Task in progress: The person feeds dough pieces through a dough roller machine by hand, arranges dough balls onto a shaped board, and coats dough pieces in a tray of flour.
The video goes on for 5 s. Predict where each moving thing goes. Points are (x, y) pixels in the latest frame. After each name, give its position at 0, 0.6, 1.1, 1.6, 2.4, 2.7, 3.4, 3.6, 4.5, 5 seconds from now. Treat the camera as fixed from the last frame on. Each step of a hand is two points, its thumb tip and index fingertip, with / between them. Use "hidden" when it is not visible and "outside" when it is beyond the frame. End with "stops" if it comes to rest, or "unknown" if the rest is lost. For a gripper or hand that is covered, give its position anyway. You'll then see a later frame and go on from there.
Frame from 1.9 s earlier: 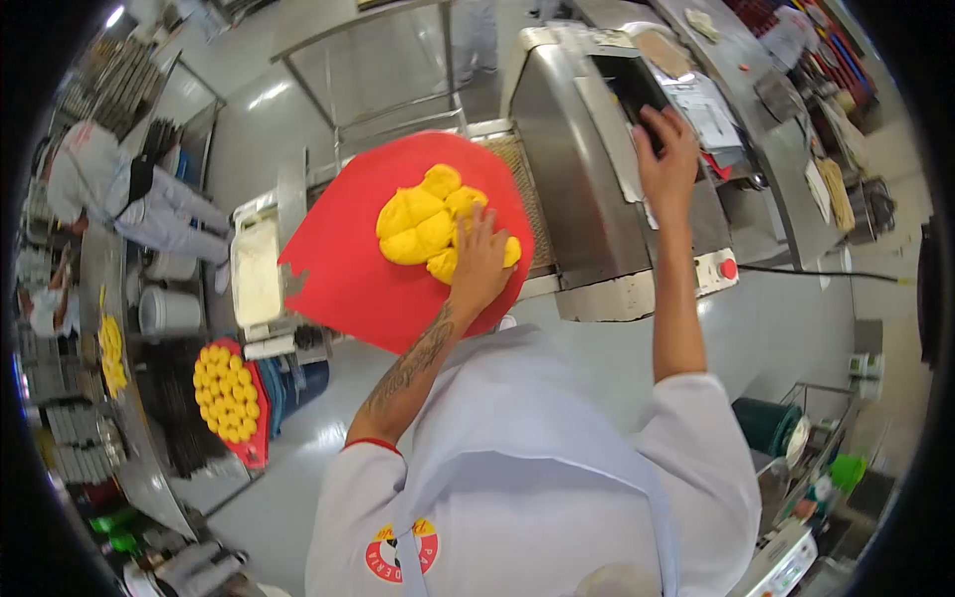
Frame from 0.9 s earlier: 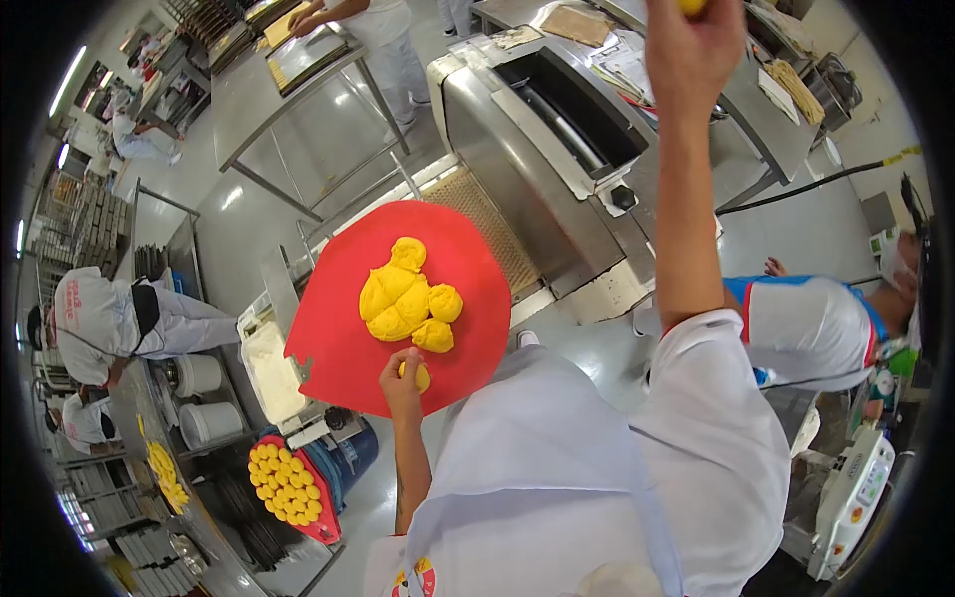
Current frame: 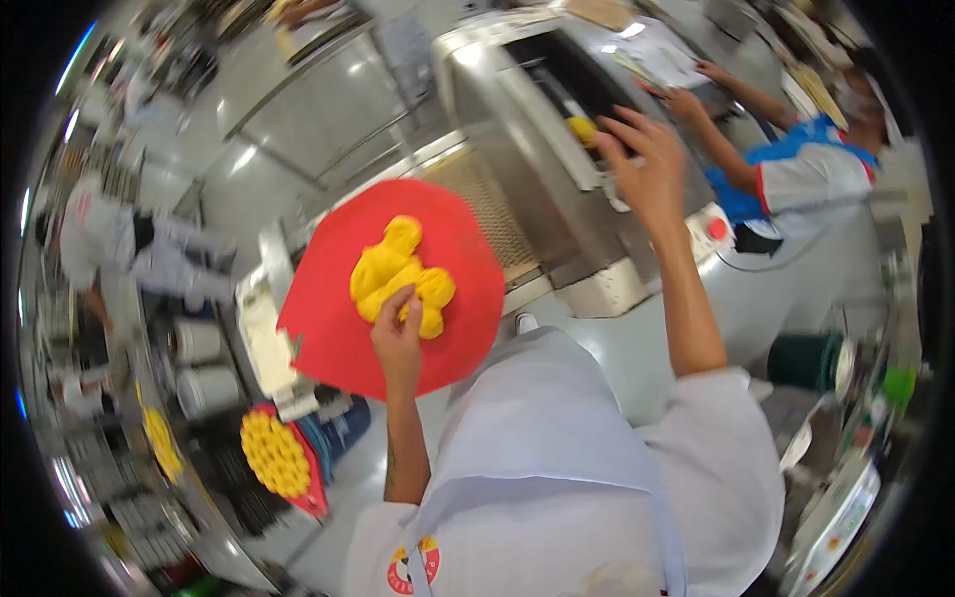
yellow dough ball: (401, 234) (388, 239) (726, 17) (547, 74) hidden hidden hidden hidden hidden hidden
yellow dough ball: (434, 287) (434, 287) (434, 287) (434, 287) (557, 180) hidden hidden hidden hidden hidden
yellow dough ball: (428, 321) (428, 321) (428, 321) (428, 321) (428, 321) (428, 321) (425, 342) (510, 229) hidden hidden
large yellow dough lump: (382, 281) (390, 282) (390, 286) (384, 291) (374, 285) (376, 285) (372, 293) (371, 295) (335, 281) (344, 293)
left hand: (416, 303)/(409, 288) (381, 268)/(356, 253) (401, 257)/(388, 227) (402, 270)/(392, 242) (358, 254)/(353, 246) (380, 260)/(374, 247) (367, 265)/(358, 261) (367, 266)/(358, 261) (323, 269)/(317, 254) (253, 280)/(260, 275)
right hand: (606, 135)/(615, 121) (383, 248)/(392, 226) (787, 5)/outside (611, 102)/(600, 97) (572, 148)/(558, 139) outside (417, 362)/(414, 323) (479, 253)/(491, 202) (338, 291)/(332, 253) (405, 267)/(402, 251)

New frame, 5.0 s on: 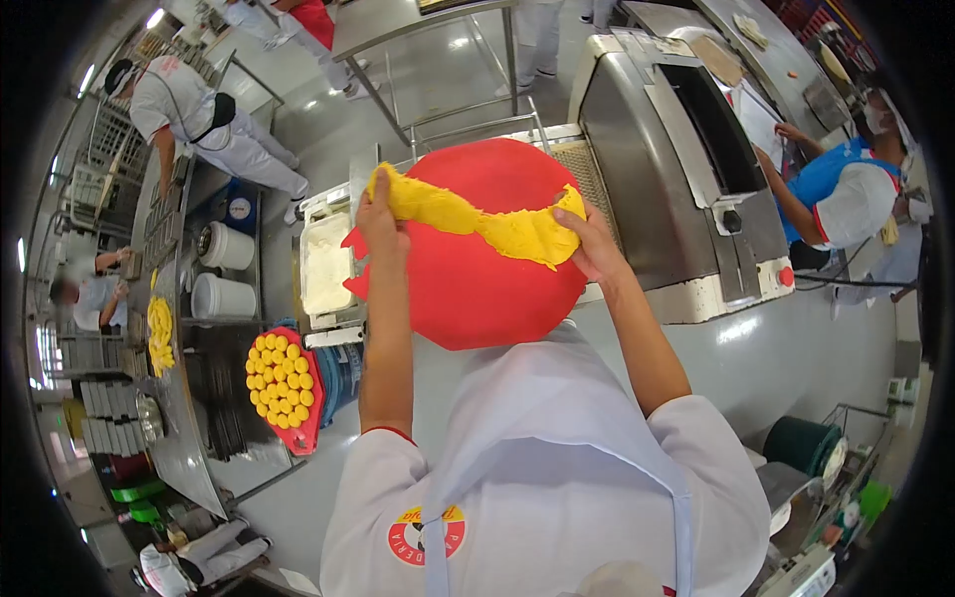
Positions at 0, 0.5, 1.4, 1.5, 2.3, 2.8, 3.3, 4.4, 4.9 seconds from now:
large yellow dough lump: (475, 219) (462, 243) (488, 242) (503, 242) (462, 244) (466, 231) (430, 233) (416, 263) (393, 272)
torn yellow dough piece: hidden (562, 231) (899, 148) (812, 77) hidden hidden hidden hidden hidden
small yellow dough piece: hidden hidden hidden hidden hidden hidden (554, 273) (607, 264) (624, 267)
left hand: (379, 173)/(383, 174) (459, 207)/(444, 202) (499, 240)/(498, 225) (539, 251)/(537, 235) (443, 209)/(410, 193) (461, 211)/(450, 195) (442, 213)/(430, 202) (425, 255)/(417, 242) (370, 252)/(388, 253)

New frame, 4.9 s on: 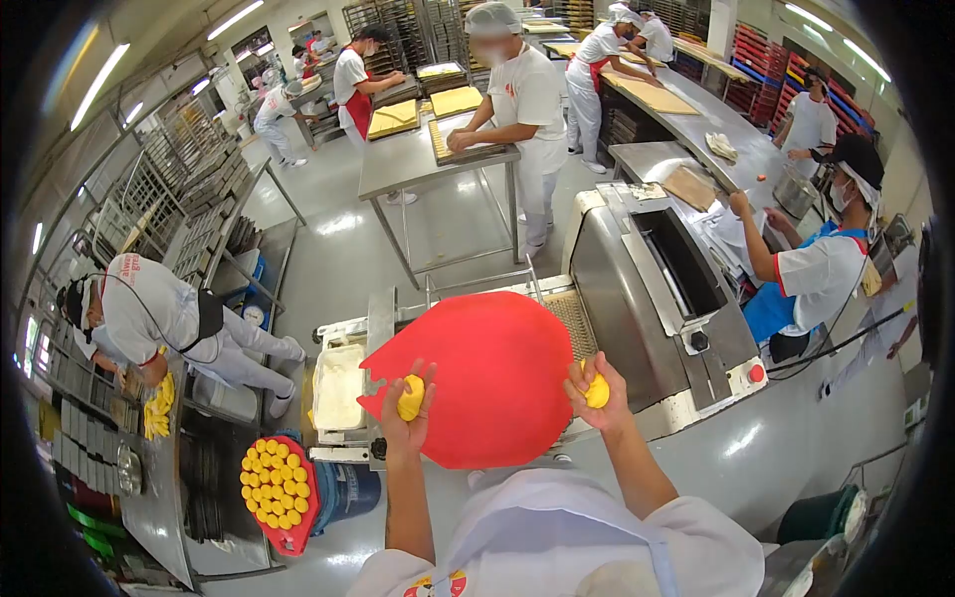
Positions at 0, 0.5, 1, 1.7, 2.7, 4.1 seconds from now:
large yellow dough lump: (410, 397) (408, 403) (420, 413) (572, 376) hidden hidden
small yellow dough piece: (595, 391) (617, 384) (634, 352) (697, 269) hidden hidden
left hand: (394, 378)/(409, 381) (369, 377)/(409, 379) (392, 382)/(419, 382) (567, 348)/(573, 333) (391, 428)/(415, 416) (318, 365)/(318, 361)
right hand: (601, 355)/(586, 373) (647, 352)/(624, 376) (659, 317)/(634, 328) (640, 356)/(653, 301) (738, 304)/(739, 282) (280, 390)/(287, 396)

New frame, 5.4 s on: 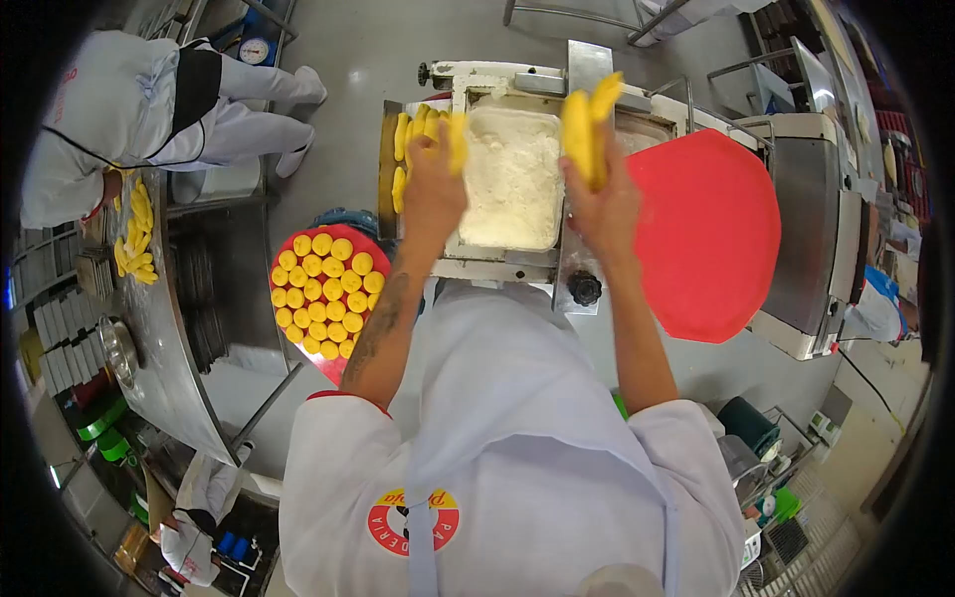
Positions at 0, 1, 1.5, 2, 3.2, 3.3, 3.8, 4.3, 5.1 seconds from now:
bunch of yellow dough rolls: (451, 142) (316, 258) (101, 298) hidden hidden hidden hidden hidden hidden
bunch of yellow dough rolls: (588, 127) (491, 176) hidden hidden hidden hidden hidden hidden hidden
yellow dough roll: hidden hidden hidden hidden (386, 127) (400, 104) (560, 82) (523, 160) (143, 180)
yellow dough roll: hidden hidden hidden hidden (370, 132) (379, 115) (432, 127) (304, 149) (139, 215)
left hand: (457, 170)/(444, 123) (316, 260)/(324, 247) (125, 325)/(126, 327) (325, 179)/(328, 173) (392, 126)/(404, 127) (409, 122)/(405, 118) (452, 142)/(436, 115) (497, 157)/(494, 154) (131, 226)/(141, 214)
right hand: (570, 158)/(602, 129) (491, 181)/(488, 166) (147, 250)/(159, 242) (464, 168)/(463, 165) (394, 166)/(399, 121) (401, 154)/(411, 126) (562, 102)/(575, 69) (537, 154)/(534, 146) (149, 188)/(145, 167)

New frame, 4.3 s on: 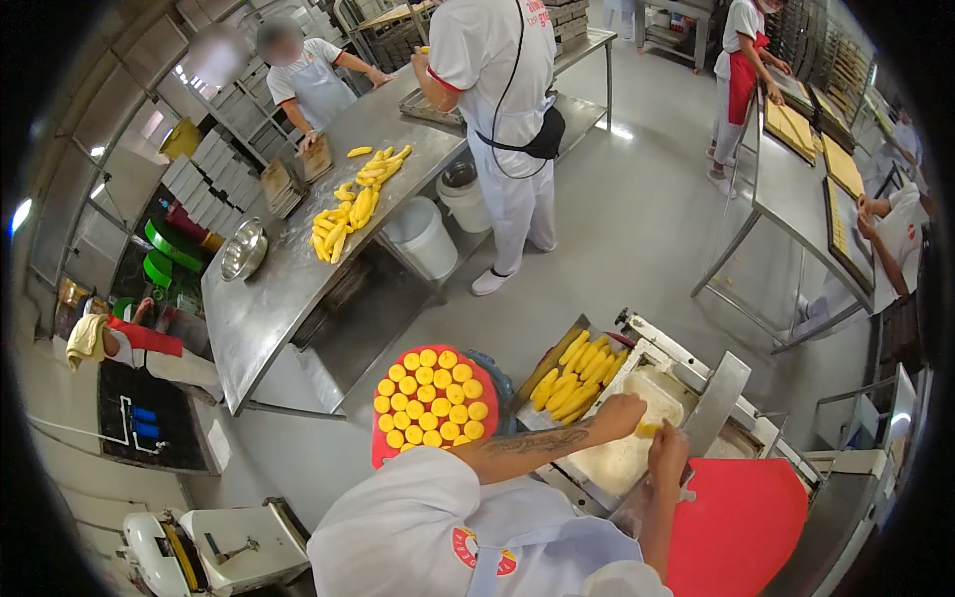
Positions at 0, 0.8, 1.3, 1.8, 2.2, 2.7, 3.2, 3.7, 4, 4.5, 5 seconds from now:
yellow dough roll: (649, 428) (429, 233) hidden hidden hidden hidden hidden hidden hidden hidden hidden
yellow dough roll: (533, 322) (392, 237) hidden hidden hidden hidden hidden hidden hidden hidden hidden
bunch of yellow dough rolls: hidden hidden hidden (582, 341) (582, 356) (584, 350) (585, 361) (543, 381) (620, 367) (615, 424) (530, 397)
bunch of yellow dough rolls: hidden hidden hidden hidden hidden hidden (609, 377) (642, 453) (679, 419) (628, 432) (644, 453)
left hand: (634, 415)/(633, 412) (383, 238)/(393, 237) (503, 369)/(505, 370) (599, 339)/(572, 346) (594, 347)/(583, 357) (585, 351)/(590, 356) (586, 391)/(593, 369) (550, 377)/(548, 376) (615, 387)/(618, 358) (602, 446)/(604, 443) (518, 402)/(521, 397)
right hand: (660, 430)/(661, 423) (433, 245)/(435, 225) (569, 404)/(568, 404) (601, 468)/(602, 467) (613, 475)/(614, 473) (602, 427)/(606, 421) (598, 370)/(596, 368) (633, 450)/(640, 439) (668, 435)/(686, 417) (623, 466)/(623, 453) (648, 455)/(653, 445)

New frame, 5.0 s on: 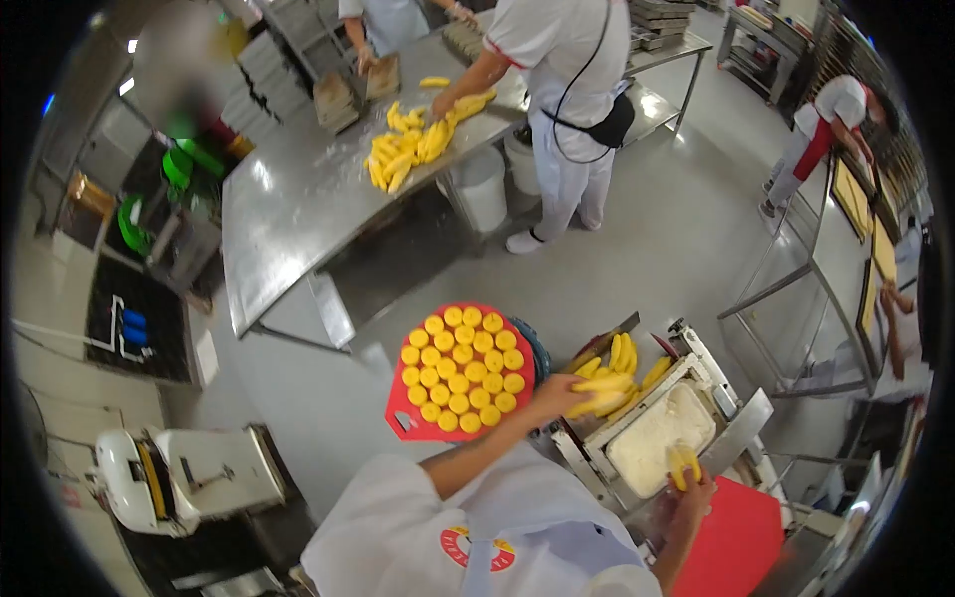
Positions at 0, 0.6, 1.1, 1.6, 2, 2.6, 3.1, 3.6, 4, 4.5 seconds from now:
bunch of yellow dough rolls: (603, 393) (387, 144) hidden hidden hidden hidden hidden hidden hidden hidden
bunch of yellow dough rolls: (683, 467) (445, 127) hidden hidden hidden hidden hidden hidden hidden hidden
bunch of yellow dough rolls: hidden hidden (623, 347) (645, 350) (659, 387) (640, 461) (645, 429) (432, 175) hidden hidden
bunch of yellow dough rolls: hidden hidden hidden hidden (667, 413) (649, 472) (653, 471) (533, 181) hidden hidden
left hand: (592, 396)/(591, 389) (365, 165)/(384, 167) (613, 358)/(597, 353) (651, 360)/(645, 344) (664, 393)/(656, 396) (631, 461)/(637, 449) (640, 436)/(636, 424) (400, 174)/(435, 171) (549, 321)/(551, 325) (660, 377)/(658, 352)
right hand: (689, 470)/(692, 461) (492, 137)/(493, 153) (654, 457)/(645, 454) (642, 472)/(647, 466) (663, 417)/(666, 406) (650, 479)/(661, 464) (655, 481)/(663, 469) (547, 190)/(548, 181) (576, 379)/(578, 372) (623, 518)/(621, 515)

